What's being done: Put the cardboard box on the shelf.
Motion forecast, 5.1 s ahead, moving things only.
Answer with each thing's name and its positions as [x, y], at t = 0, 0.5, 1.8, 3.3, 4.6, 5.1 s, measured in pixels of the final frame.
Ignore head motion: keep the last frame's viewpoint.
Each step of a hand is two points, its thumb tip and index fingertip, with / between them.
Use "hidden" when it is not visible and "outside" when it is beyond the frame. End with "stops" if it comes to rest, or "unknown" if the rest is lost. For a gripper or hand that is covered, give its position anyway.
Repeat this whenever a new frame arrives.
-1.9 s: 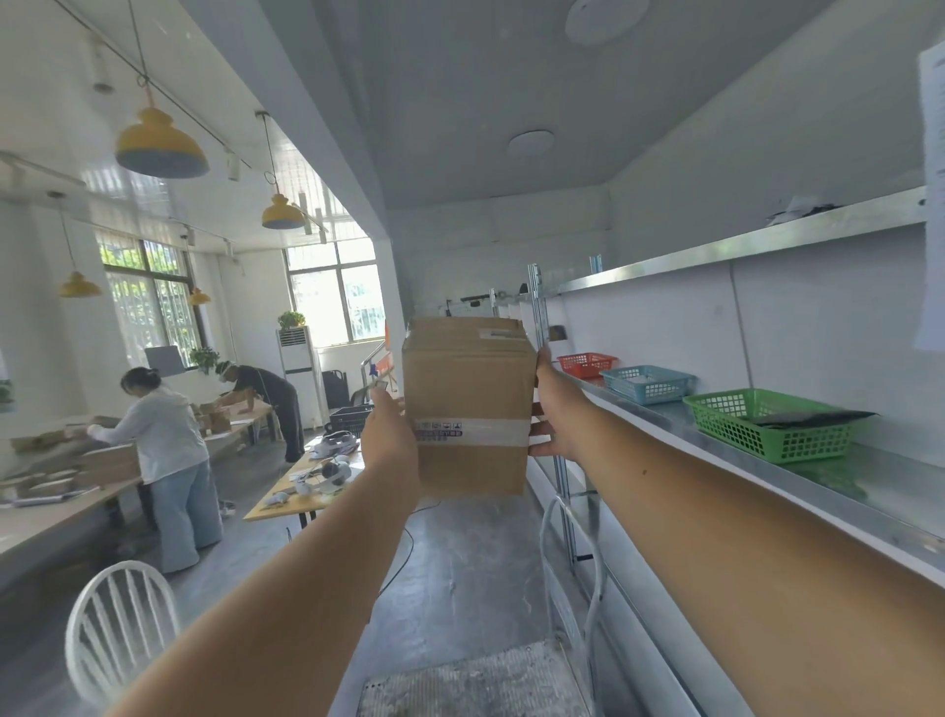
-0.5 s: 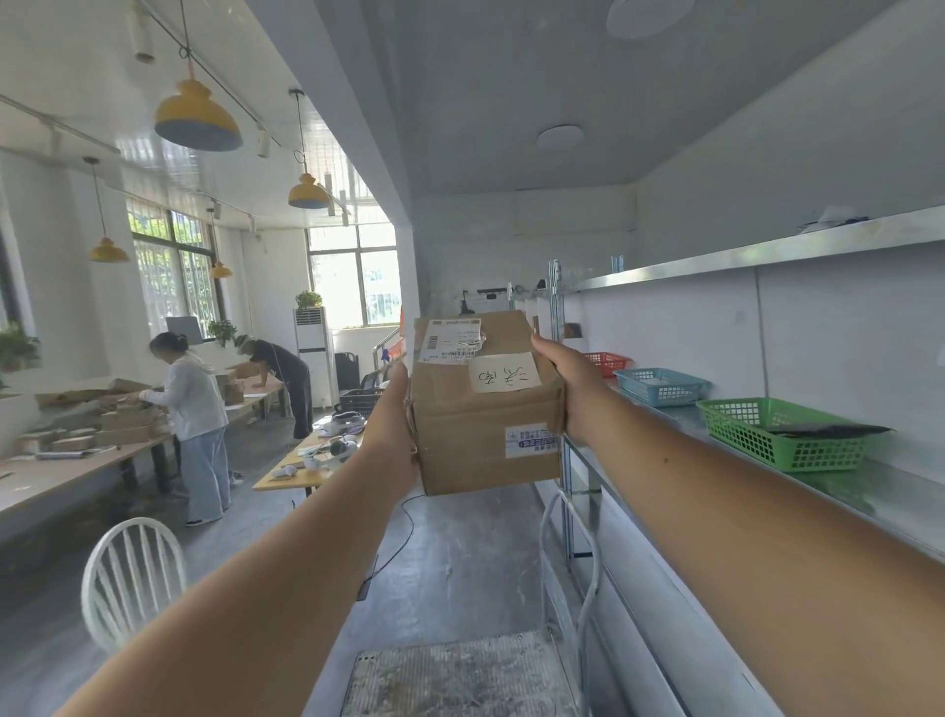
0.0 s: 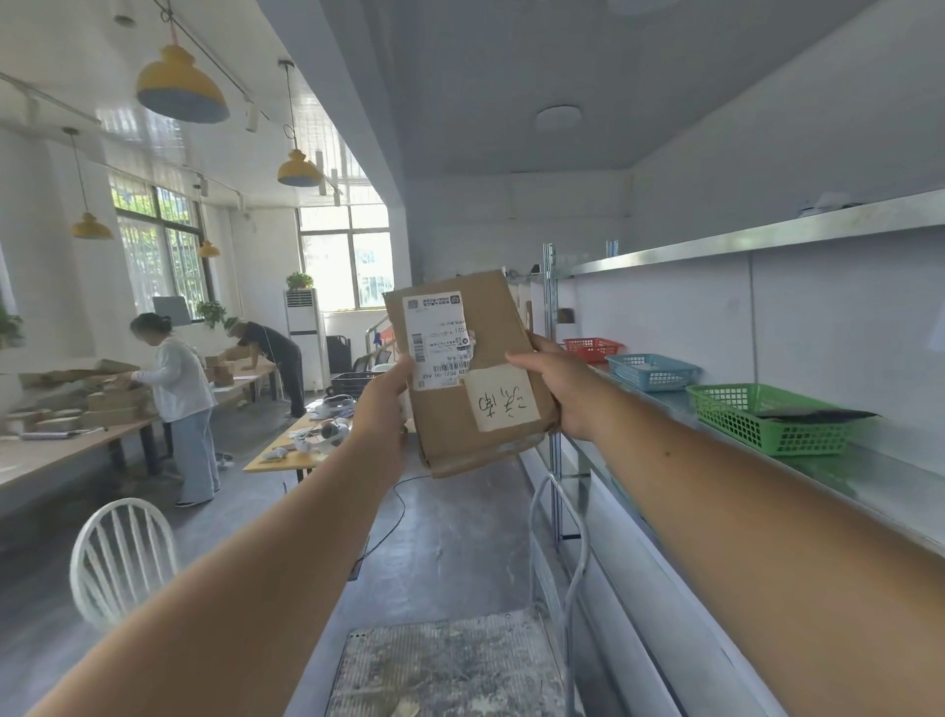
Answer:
small cardboard box with shipping label and handwritten note: [472, 371] [446, 379] [429, 350] [461, 347] [463, 376] [461, 366]
left hand: [409, 357]/[426, 364] [392, 382]/[402, 381] [328, 393]/[374, 368] [365, 371]/[373, 377] [382, 363]/[407, 371] [391, 362]/[420, 359]
right hand: [505, 360]/[500, 342] [468, 416]/[496, 343] [474, 366]/[487, 352] [486, 352]/[478, 347] [552, 330]/[491, 351] [547, 336]/[488, 357]

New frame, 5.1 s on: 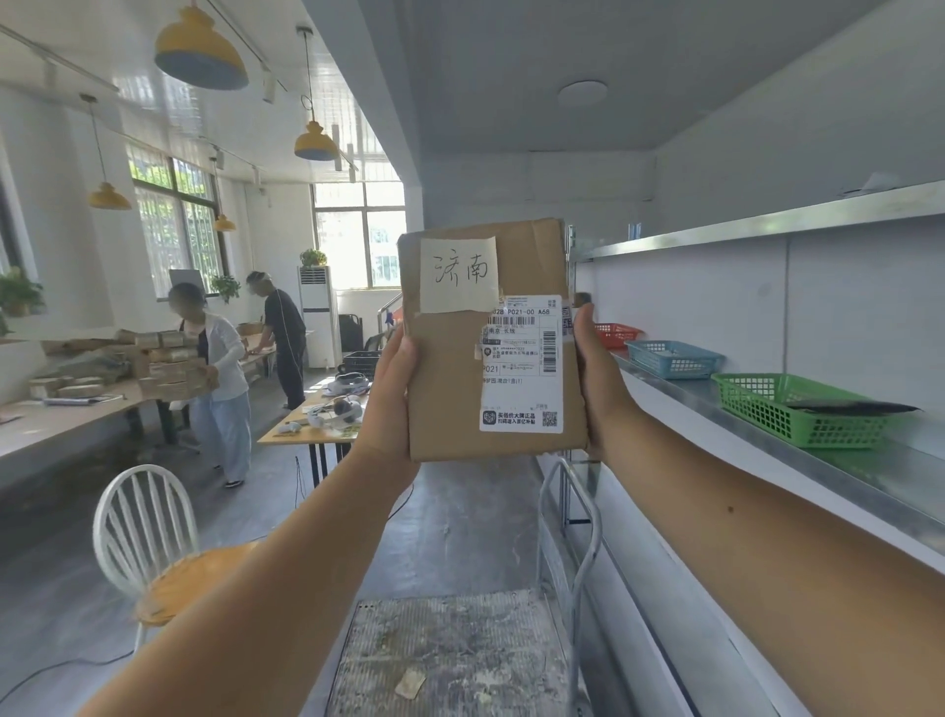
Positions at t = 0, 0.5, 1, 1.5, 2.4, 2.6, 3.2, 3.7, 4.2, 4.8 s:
small cardboard box with shipping label and handwritten note: [492, 340] [508, 352] [543, 375] [651, 399] hidden hidden hidden hidden hidden hidden
left hand: [422, 332]/[448, 331] [425, 347]/[462, 349] [459, 361]/[501, 365] [568, 375]/[613, 382] unknown
right hand: [582, 312]/[519, 332] [586, 324]/[529, 340] [627, 354]/[570, 367] [772, 387]/[699, 400] unknown

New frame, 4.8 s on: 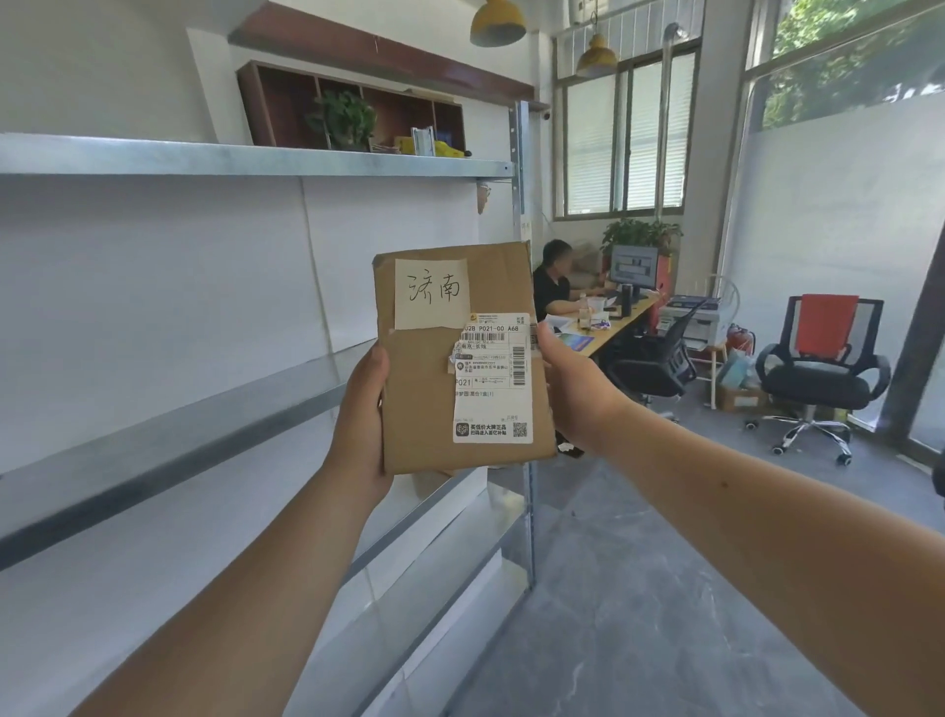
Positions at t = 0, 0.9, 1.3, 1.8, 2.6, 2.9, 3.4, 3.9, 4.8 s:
small cardboard box with shipping label and handwritten note: [462, 358] [492, 312] [480, 299] [502, 283] [527, 269] [526, 273] [518, 275] [498, 272] [489, 291]
left hand: [385, 345]/[423, 343] [452, 302]/[463, 302] [442, 289]/[452, 289] [475, 280]/[478, 280] [515, 265]/[503, 267] [509, 273]/[501, 267] [499, 274]/[486, 281] [477, 275]/[473, 280] [458, 274]/[447, 286]
right hand: [523, 323]/[491, 353] [532, 285]/[503, 307] [517, 273]/[492, 294] [528, 260]/[508, 278] [547, 251]/[528, 265] [549, 257]/[532, 267] [541, 257]/[526, 265] [518, 263]/[507, 269] [500, 271]/[498, 297]

